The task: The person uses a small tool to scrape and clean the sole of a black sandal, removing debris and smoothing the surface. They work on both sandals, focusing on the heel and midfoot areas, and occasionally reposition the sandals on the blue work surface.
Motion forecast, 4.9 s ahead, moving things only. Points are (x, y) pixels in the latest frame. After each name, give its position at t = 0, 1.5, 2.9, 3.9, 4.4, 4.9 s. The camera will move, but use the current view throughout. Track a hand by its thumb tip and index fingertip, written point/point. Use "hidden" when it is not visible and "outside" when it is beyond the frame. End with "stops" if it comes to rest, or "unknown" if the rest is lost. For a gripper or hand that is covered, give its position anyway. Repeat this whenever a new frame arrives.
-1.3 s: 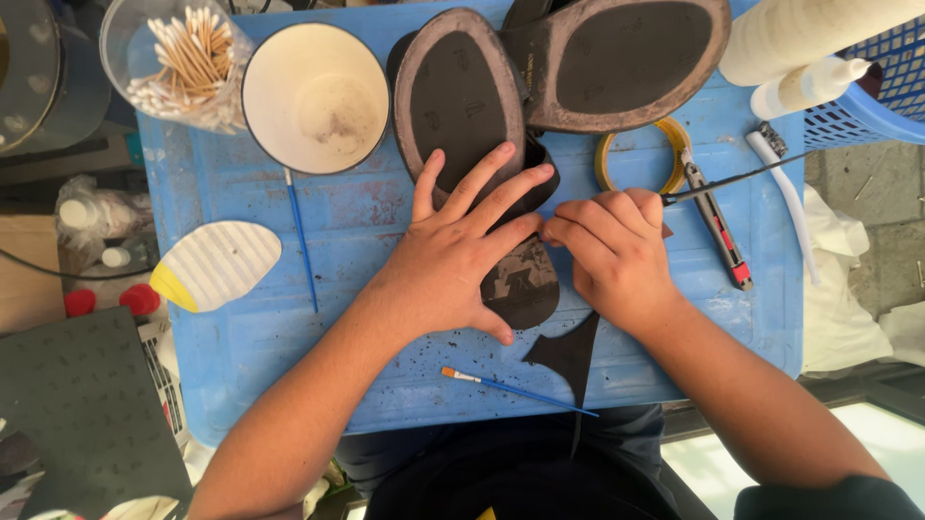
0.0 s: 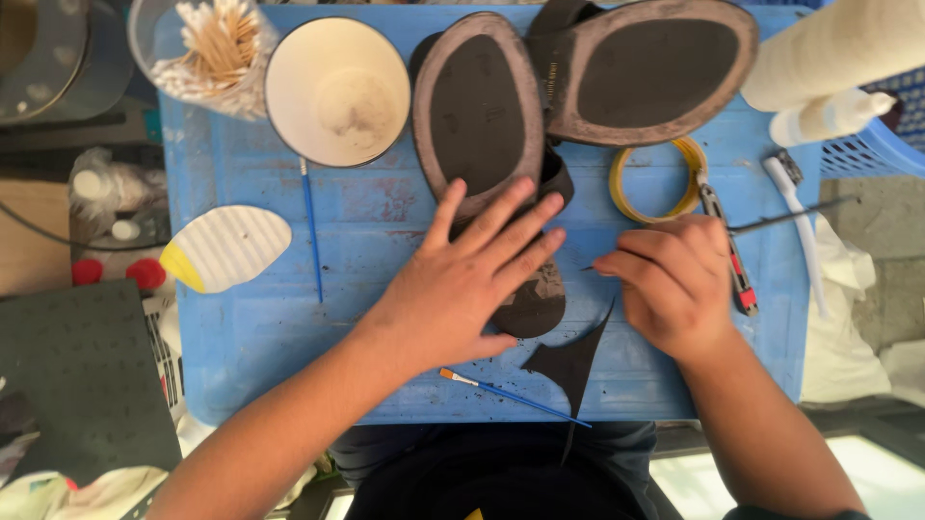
thin double-ended scraper blade: (718, 234) (689, 238) (679, 247) (680, 240) (695, 207) (694, 213)
left hand: (508, 347)/(559, 233) (489, 348)/(557, 235) (494, 352)/(553, 244) (492, 357)/(564, 241) (502, 353)/(555, 245) (504, 352)/(553, 244)
right hand: (612, 263)/(605, 260) (575, 279)/(579, 265) (582, 263)/(576, 255) (597, 264)/(593, 254) (578, 252)/(575, 241) (572, 251)/(570, 241)

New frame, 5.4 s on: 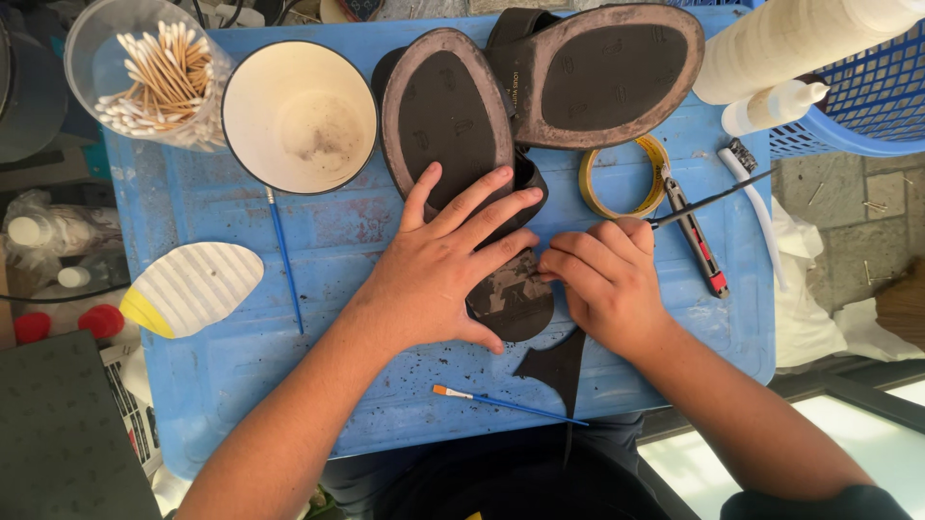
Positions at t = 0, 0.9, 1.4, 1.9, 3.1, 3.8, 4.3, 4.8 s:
black sandal with worn sole: (473, 185) (475, 188) (472, 188) (475, 191) (476, 194) (480, 191) (476, 185) (510, 266)
thin double-ended scraper blade: (650, 225) (658, 223) (651, 215) (653, 218) (661, 314) (676, 310) stops
folded reddish-brown sandpaper piece: (633, 236) (633, 236) (633, 236) (633, 236) (633, 236) (625, 275) (640, 219) (764, 178)
left hand: (491, 360)/(529, 247) (494, 362)/(530, 250) (492, 362)/(524, 251) (496, 364)/(530, 250) (519, 330)/(527, 276) (471, 334)/(548, 236) (483, 240)/(513, 233) (538, 337)/(583, 247)
right hand: (549, 268)/(542, 259) (554, 265)/(547, 256) (546, 253)/(537, 246) (553, 262)/(544, 255) (589, 306)/(594, 292) (622, 270)/(611, 253) (613, 225)/(611, 202) (730, 172)/(741, 166)

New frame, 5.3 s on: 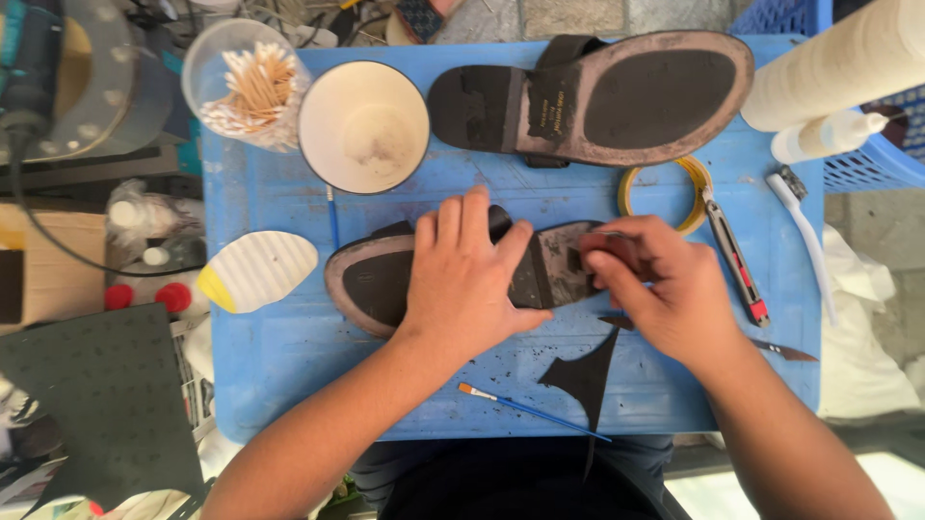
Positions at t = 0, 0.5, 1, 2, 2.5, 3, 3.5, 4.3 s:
folded reddish-brown sandpaper piece: (611, 251) (584, 253) (586, 268) (592, 239) (583, 236) (576, 264) (572, 242) (571, 231)
right hand: (598, 262)/(600, 242) (564, 260)/(575, 247) (562, 268)/(582, 263) (573, 238)/(586, 241) (561, 232)/(577, 234) (553, 260)/(571, 261) (552, 237)/(571, 243) (547, 227)/(569, 231)

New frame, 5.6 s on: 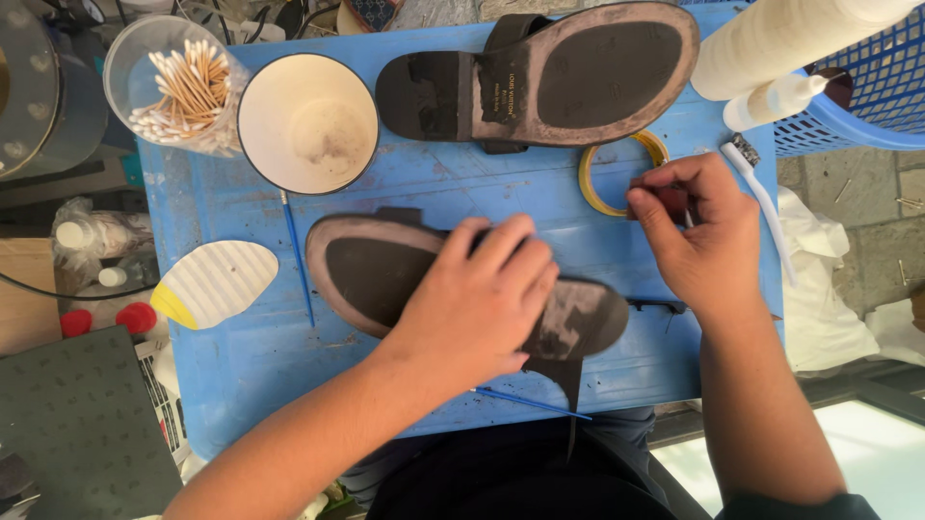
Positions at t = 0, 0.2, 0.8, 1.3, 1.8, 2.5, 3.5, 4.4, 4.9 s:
black sandal with worn sole: (462, 292) (480, 248) (477, 176) stops
thin double-ended scraper blade: (673, 305) (673, 305) (673, 305) (673, 305) (678, 313) (654, 241) (648, 238) (651, 234) (651, 199)
folded reddish-brown sandpaper piece: (663, 201) (644, 205) (622, 216) (633, 183) stops
left hand: (518, 356)/(537, 270) (543, 312)/(540, 298) (468, 260)/(498, 244) (494, 289)/(507, 240) (511, 311)/(513, 287) (532, 296)/(501, 252) stops
right hand: (637, 194)/(654, 185) (622, 199)/(644, 188) (611, 216)/(620, 193) (634, 222)/(641, 189) (616, 319)/(612, 295) (543, 273)/(536, 253) (542, 270)/(531, 253) (543, 267)/(533, 247) (543, 258)/(528, 243)

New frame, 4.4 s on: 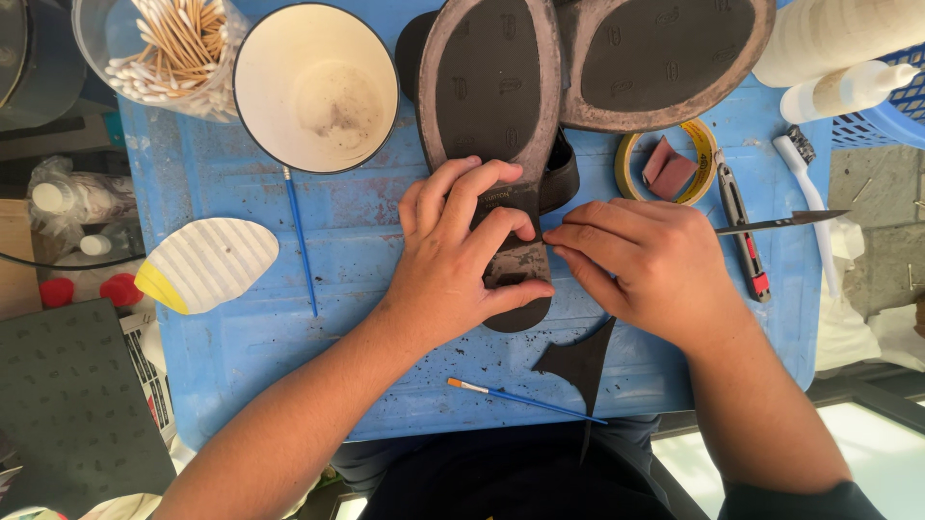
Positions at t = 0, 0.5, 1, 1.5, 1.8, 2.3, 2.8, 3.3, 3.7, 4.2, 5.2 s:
thin double-ended scraper blade: (697, 233) (701, 193) (702, 201) (698, 199) (694, 208) (695, 209) (691, 211) (686, 207) (675, 200) (675, 191) (667, 271)
left hand: (548, 293)/(520, 240) (548, 296)/(519, 243) (548, 295)/(518, 241) (548, 295)/(518, 241) (548, 295)/(519, 242) (548, 294)/(519, 240) (547, 296)/(516, 245) (547, 298)/(516, 246) (547, 299)/(515, 247) (545, 301)/(513, 249) (494, 353)/(535, 244)
right hand: (566, 260)/(557, 239) (566, 251)/(551, 234) (571, 251)/(552, 231) (576, 246)/(554, 234) (579, 250)/(555, 235) (582, 250)/(554, 235) (575, 255)/(551, 238) (574, 253)/(551, 239) (563, 245)/(551, 239) (579, 251)/(553, 241) (571, 300)/(559, 288)

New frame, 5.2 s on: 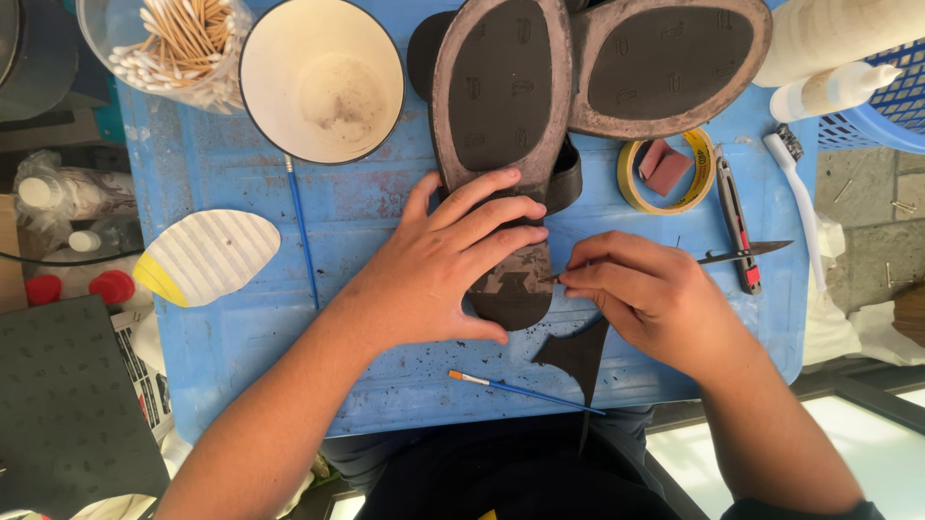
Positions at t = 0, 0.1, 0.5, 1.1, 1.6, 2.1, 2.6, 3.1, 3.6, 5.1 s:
right hand: (577, 293)/(567, 280) (578, 290)/(567, 280) (577, 292)/(560, 280) (581, 276)/(568, 274) (590, 283)/(556, 271) (585, 282)/(559, 271) (589, 270)/(560, 260) (583, 272)/(557, 262) (577, 276)/(558, 270) (581, 282)/(556, 271)

